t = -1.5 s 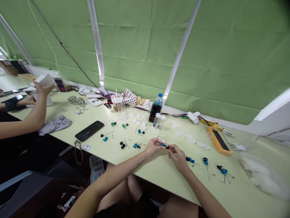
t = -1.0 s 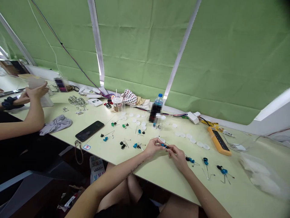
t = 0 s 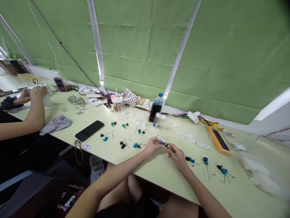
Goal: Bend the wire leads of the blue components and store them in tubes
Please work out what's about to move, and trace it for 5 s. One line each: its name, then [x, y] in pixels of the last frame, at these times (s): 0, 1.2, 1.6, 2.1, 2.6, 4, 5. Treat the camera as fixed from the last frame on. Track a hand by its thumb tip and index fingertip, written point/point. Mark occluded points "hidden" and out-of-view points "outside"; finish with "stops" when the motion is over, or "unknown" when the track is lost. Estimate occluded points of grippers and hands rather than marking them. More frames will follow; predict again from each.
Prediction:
right hand: [168, 149]/[166, 145] [168, 149]/[167, 147] [168, 149]/[167, 148] [168, 149]/[167, 150] [169, 149]/[167, 152] [168, 149]/[168, 146] [169, 149]/[167, 149]

